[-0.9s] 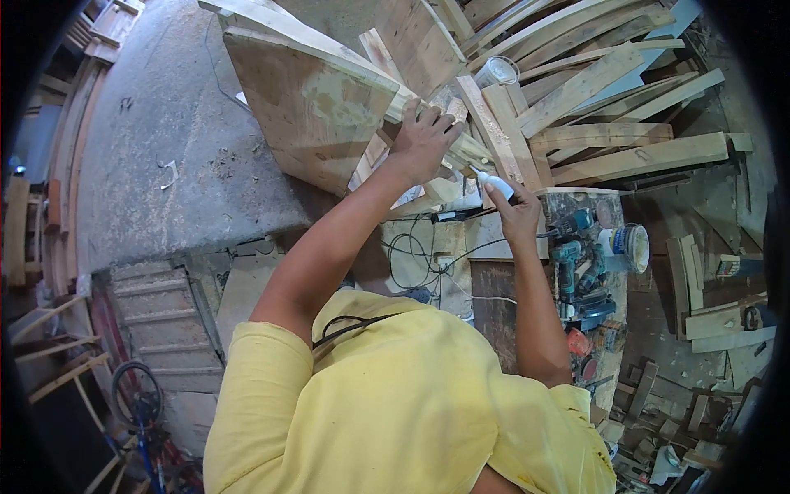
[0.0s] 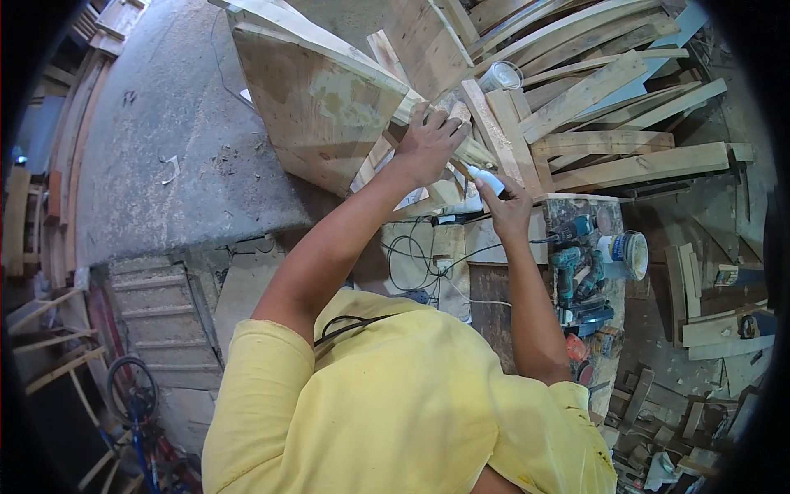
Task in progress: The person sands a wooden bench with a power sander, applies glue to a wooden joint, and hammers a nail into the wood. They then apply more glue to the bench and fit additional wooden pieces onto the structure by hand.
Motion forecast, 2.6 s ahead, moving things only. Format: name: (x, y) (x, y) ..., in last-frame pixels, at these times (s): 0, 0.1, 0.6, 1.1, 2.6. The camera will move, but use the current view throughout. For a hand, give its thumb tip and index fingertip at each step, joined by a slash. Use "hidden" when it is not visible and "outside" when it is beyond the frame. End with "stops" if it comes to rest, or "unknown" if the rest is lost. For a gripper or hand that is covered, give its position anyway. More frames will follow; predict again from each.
small white glue bottle: (489, 180) (488, 180) (487, 179) (487, 179) (620, 283)
left hand: (449, 176)/(466, 125) (449, 176)/(466, 125) (449, 176)/(465, 125) (449, 177)/(465, 124) (465, 139)/(450, 120)
right hand: (477, 182)/(483, 175) (478, 181)/(482, 175) (477, 181)/(481, 173) (477, 181)/(482, 174) (619, 281)/(621, 281)

